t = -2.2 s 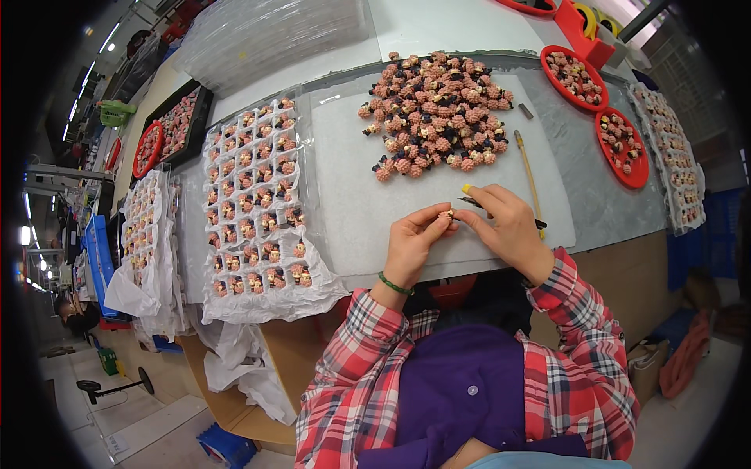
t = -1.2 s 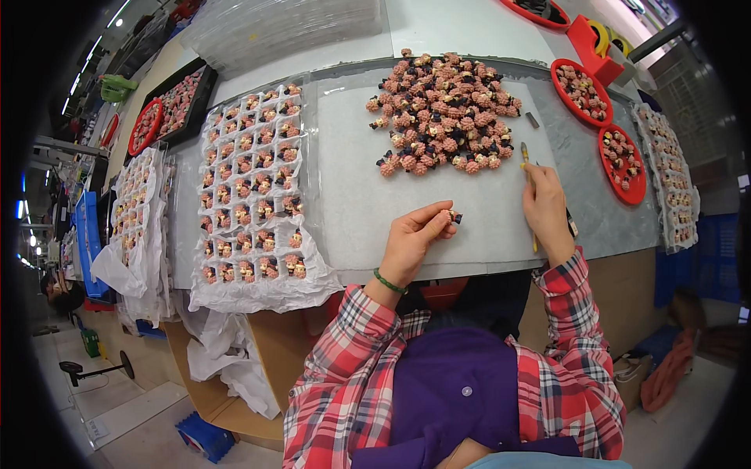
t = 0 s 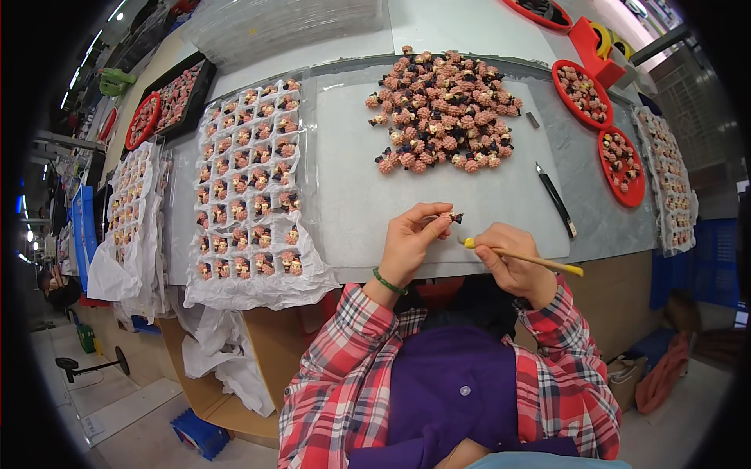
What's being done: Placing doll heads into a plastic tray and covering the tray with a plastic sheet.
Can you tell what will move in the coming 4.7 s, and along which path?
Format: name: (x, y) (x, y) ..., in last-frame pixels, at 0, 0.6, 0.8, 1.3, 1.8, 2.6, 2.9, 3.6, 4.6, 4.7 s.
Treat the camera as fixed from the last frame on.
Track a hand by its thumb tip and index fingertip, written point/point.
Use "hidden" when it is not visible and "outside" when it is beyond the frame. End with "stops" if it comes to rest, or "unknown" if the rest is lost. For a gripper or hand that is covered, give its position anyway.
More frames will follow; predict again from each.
small pink doll head: (452, 218) (448, 229) (389, 248) (274, 231) hidden hidden hidden hidden hidden hidden
wooden-handled paintbrush: (522, 257) (522, 211) (517, 204) stops
white tray liner sheet: (249, 199) (249, 199) (249, 199) (249, 199) (249, 199) (247, 207) (251, 201) (244, 183) (238, 194) (239, 197)
left hand: (443, 221)/(449, 207) (444, 233)/(446, 214) (382, 247)/(382, 230) (283, 230)/(278, 218) (314, 242)/(282, 220) (194, 293)/(186, 279) (233, 259)/(211, 243) (253, 257)/(226, 239) (302, 268)/(269, 249) (301, 269)/(265, 249)
right hand: (475, 252)/(476, 246) (531, 193)/(527, 172) (477, 224)/(472, 203) (433, 249)/(426, 237) (432, 250)/(426, 237) (326, 275)/(322, 267) (336, 260)/(334, 241) (312, 266)/(320, 254) (305, 278)/(290, 250) (308, 276)/(293, 246)

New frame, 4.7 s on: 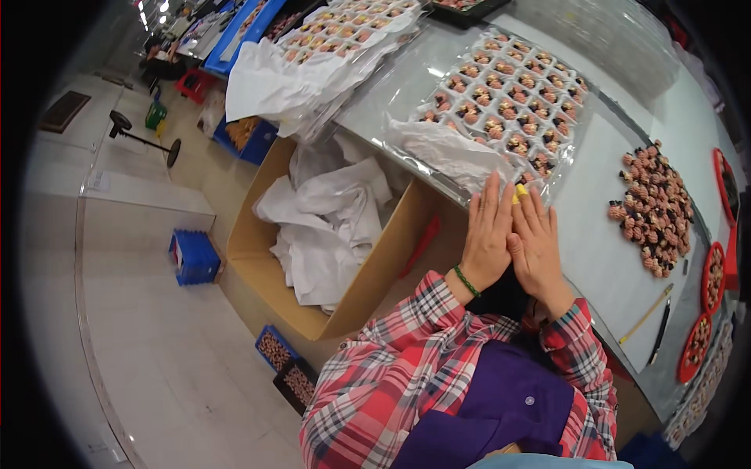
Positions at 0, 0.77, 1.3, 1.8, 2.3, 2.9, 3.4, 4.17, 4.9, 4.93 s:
white plastic cover sheet: (311, 229) (311, 229) (294, 249) (232, 245) (483, 209) (525, 176) (631, 288) (639, 393) (670, 422) (671, 423)
white tray liner sheet: (495, 120) (504, 99) stops
left hand: (511, 223)/(504, 182) (282, 263)/(286, 260) (254, 241)/(253, 246) (210, 240)/(216, 235) (482, 185)/(500, 185) (430, 150)/(448, 132) (624, 326)/(674, 328) (686, 385)/(694, 386) (695, 399)/(691, 393) (697, 395)/(694, 386)
right hand: (510, 233)/(515, 200) (587, 255)/(585, 230) (581, 267)/(574, 249) (596, 282)/(587, 264) (516, 258)/(536, 206) (581, 204)/(585, 187) (669, 304)/(680, 293) (646, 437)/(650, 429) unknown

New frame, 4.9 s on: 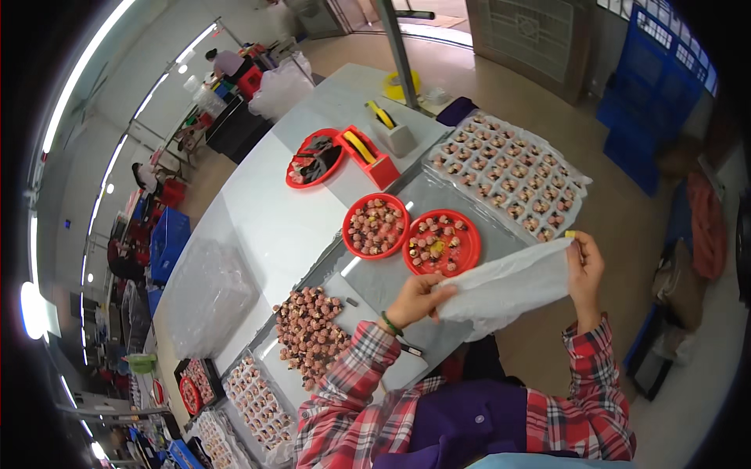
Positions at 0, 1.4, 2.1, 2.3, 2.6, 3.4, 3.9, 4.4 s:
white plastic cover sheet: (507, 287) (488, 184) (520, 169) (521, 171) (508, 185) (501, 171) (521, 172) (519, 179)
left hand: (453, 289)/(451, 284) (443, 116)/(444, 130) (454, 115)/(444, 128) (462, 113)/(451, 127) (450, 121)/(438, 124) (423, 155)/(418, 157) (483, 142)/(480, 131) (492, 156)/(482, 130)
right hand: (567, 246)/(565, 236) (571, 219)/(573, 217) (594, 184)/(592, 187) (591, 185)/(590, 191) (582, 182)/(594, 181) (539, 233)/(553, 194) (529, 231)/(537, 214) (546, 231)/(542, 225)

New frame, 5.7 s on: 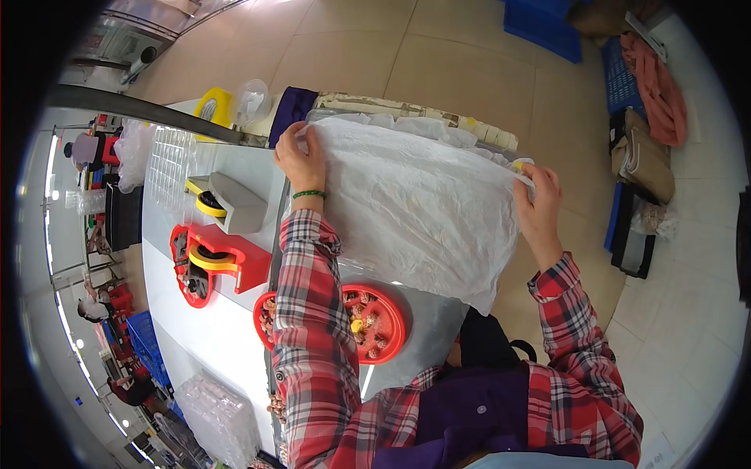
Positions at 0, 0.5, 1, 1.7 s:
white plastic cover sheet: (413, 211) (408, 210) (402, 210) (370, 217)
left hand: (310, 130)/(301, 123) (370, 153)/(354, 132) (367, 174)/(339, 141) (361, 263)/(332, 239)
right hand: (518, 184)/(521, 170) (452, 217)/(463, 175) (452, 236)/(471, 182) (429, 276)/(435, 237)

